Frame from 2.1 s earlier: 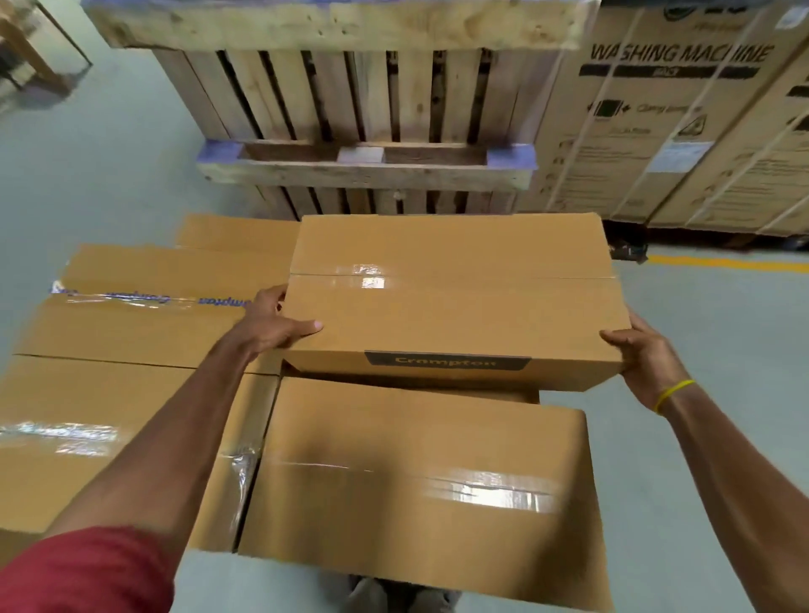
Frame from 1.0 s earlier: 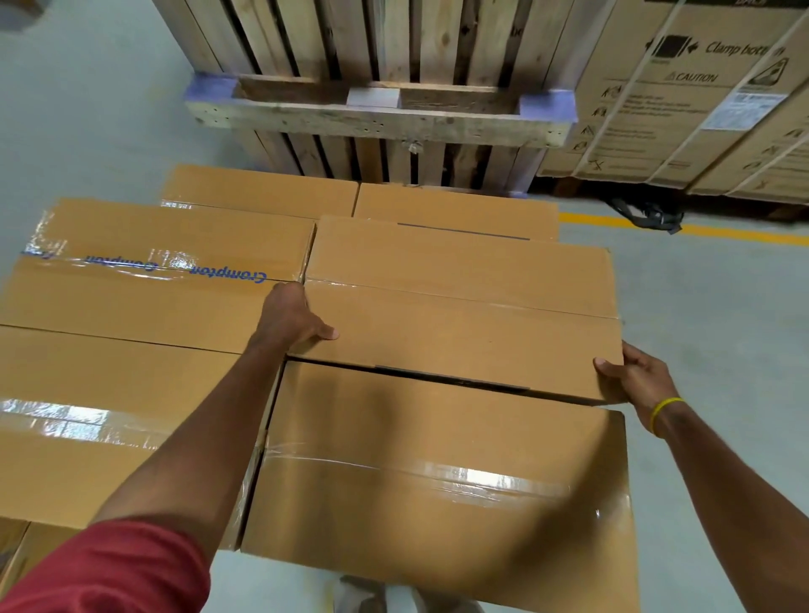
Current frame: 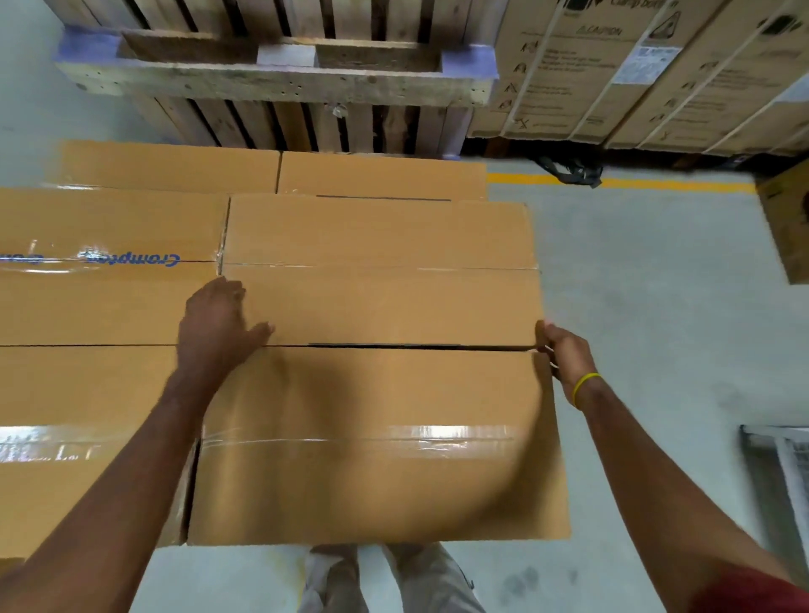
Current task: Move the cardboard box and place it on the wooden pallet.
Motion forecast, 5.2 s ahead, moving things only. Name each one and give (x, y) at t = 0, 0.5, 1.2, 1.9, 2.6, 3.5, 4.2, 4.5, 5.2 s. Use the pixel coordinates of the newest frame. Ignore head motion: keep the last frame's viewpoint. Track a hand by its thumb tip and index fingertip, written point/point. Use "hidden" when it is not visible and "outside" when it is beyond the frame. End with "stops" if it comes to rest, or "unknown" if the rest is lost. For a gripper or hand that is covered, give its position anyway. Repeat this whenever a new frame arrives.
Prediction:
left hand: (274, 332)/(238, 298) (343, 362)/(329, 333) (263, 467)/(231, 432) (162, 555)/(117, 521) outside outside outside outside outside
right hand: (542, 325)/(534, 329) (534, 370)/(526, 373) (531, 353)/(535, 341) (422, 430)/(448, 391) outside outside outside outside outside

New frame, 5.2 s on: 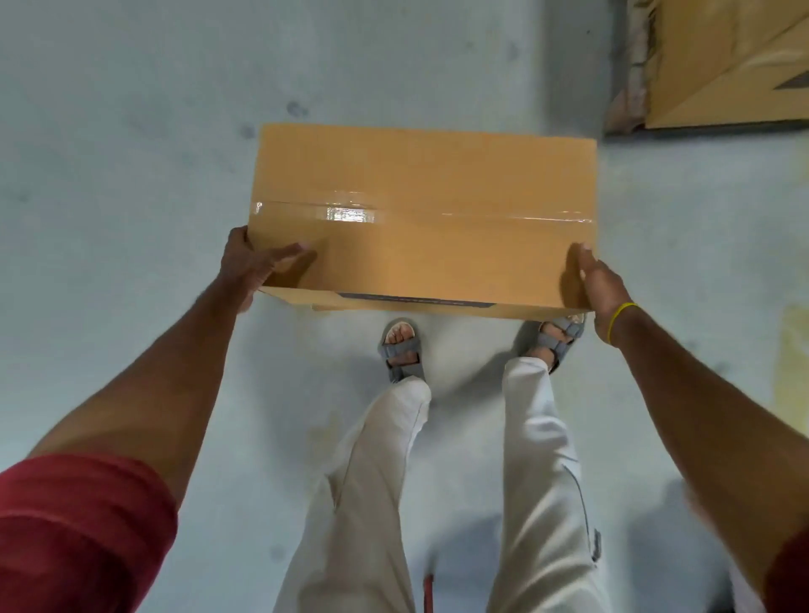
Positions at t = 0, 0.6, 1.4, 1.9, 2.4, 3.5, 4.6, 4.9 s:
brown Crompton cardboard box: (423, 215) outside hidden hidden hidden hidden outside outside

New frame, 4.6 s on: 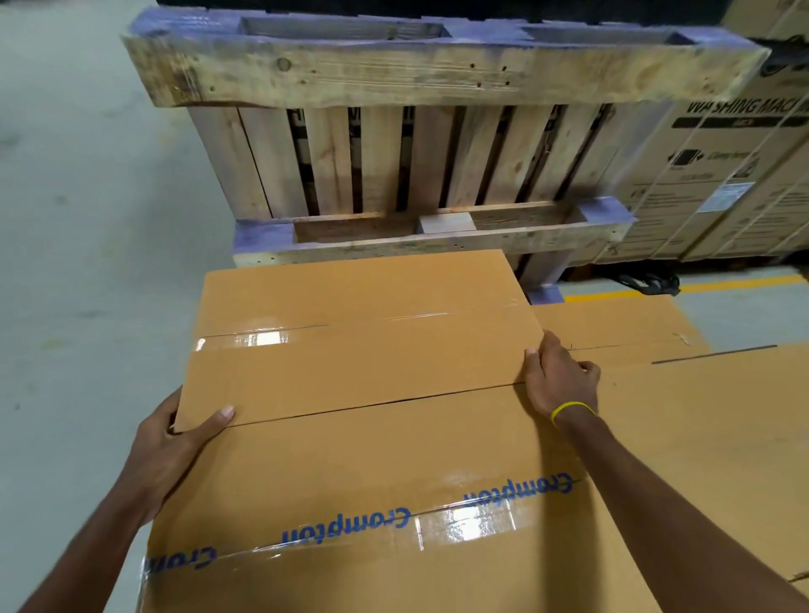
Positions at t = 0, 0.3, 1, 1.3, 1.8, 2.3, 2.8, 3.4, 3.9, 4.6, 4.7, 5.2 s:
brown Crompton cardboard box: (364, 335) (363, 333) (361, 336) (361, 338) (336, 376) stops
left hand: (231, 409)/(217, 383) (242, 412)/(220, 401) (235, 412)/(218, 401) (236, 417)/(223, 405) (230, 435)/(194, 430) outside unknown
right hand: (534, 352)/(540, 351) (540, 353)/(545, 351) (533, 350)/(545, 357) (530, 353)/(544, 358) (509, 424)/(531, 395) (544, 609)/(540, 542) outside unknown

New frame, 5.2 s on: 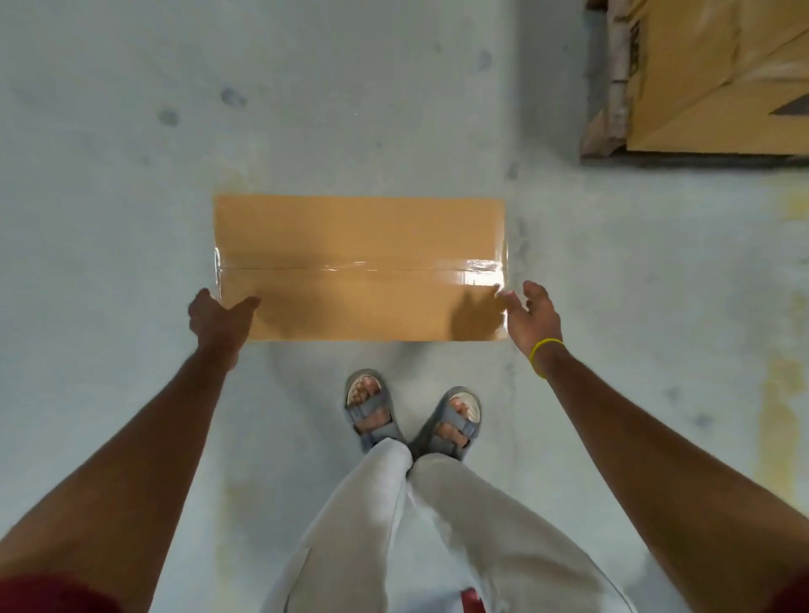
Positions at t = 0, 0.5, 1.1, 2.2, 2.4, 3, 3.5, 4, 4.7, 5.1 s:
brown Crompton cardboard box: (360, 268) (375, 279) hidden hidden hidden hidden hidden hidden hidden hidden
left hand: (263, 296)/(210, 296) (259, 307)/(238, 303) unknown

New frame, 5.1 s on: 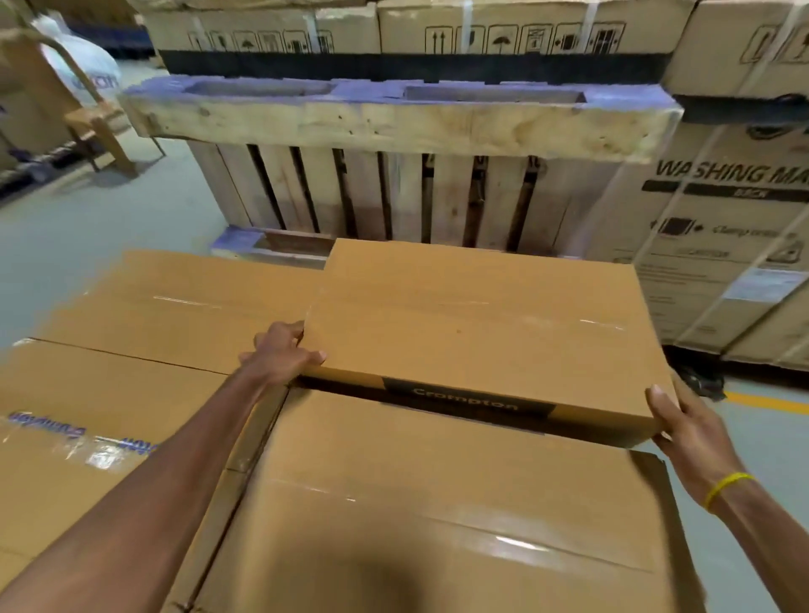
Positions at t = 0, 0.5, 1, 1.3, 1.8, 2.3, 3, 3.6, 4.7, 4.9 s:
brown Crompton cardboard box: (487, 335) (484, 356) (480, 354) (482, 355) (482, 356) (469, 348) stops
left hand: (329, 355)/(317, 336) (343, 382)/(317, 357) (340, 378)/(313, 354) (340, 378)/(313, 358) (343, 384)/(314, 357) (382, 445)/(361, 403) (389, 515)/(372, 450) outside outside outside
right hand: (657, 382)/(653, 363) (626, 419)/(633, 400) (616, 413)/(614, 404) (623, 420)/(610, 405) (628, 428)/(614, 423) (666, 463)/(667, 448) (657, 548)/(656, 519) outside outside outside

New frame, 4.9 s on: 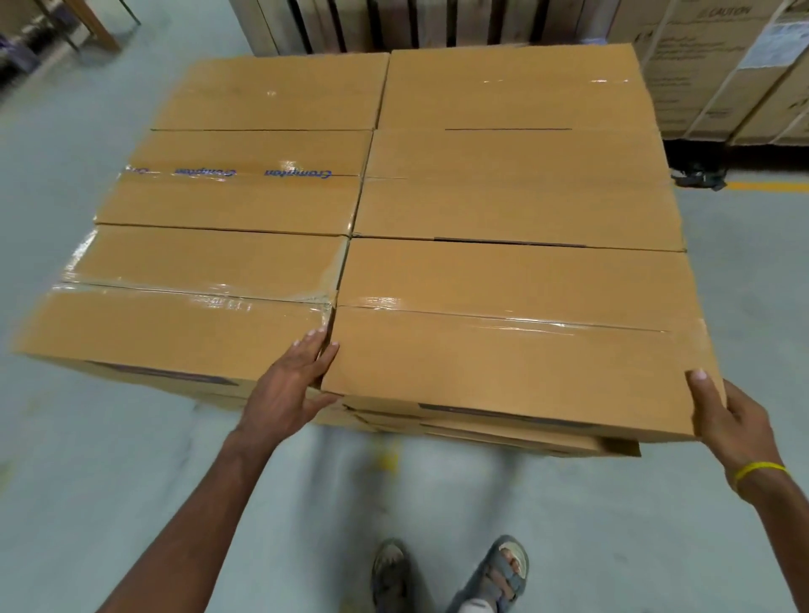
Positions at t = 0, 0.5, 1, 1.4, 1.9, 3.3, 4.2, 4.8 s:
left hand: (337, 403)/(333, 341) (342, 399)/(331, 336) (99, 333)/(52, 330) (56, 322)/(64, 325) (63, 334)/(62, 327) (110, 199)/(121, 214) (160, 119)/(159, 129) (145, 116)/(136, 116)
right hand: (697, 371)/(684, 396) (701, 372)/(706, 392) (336, 403)/(355, 373) (309, 392)/(333, 365) (295, 388)/(329, 366) (287, 229)/(336, 220) (321, 133)/(352, 127) (322, 162)/(350, 146)

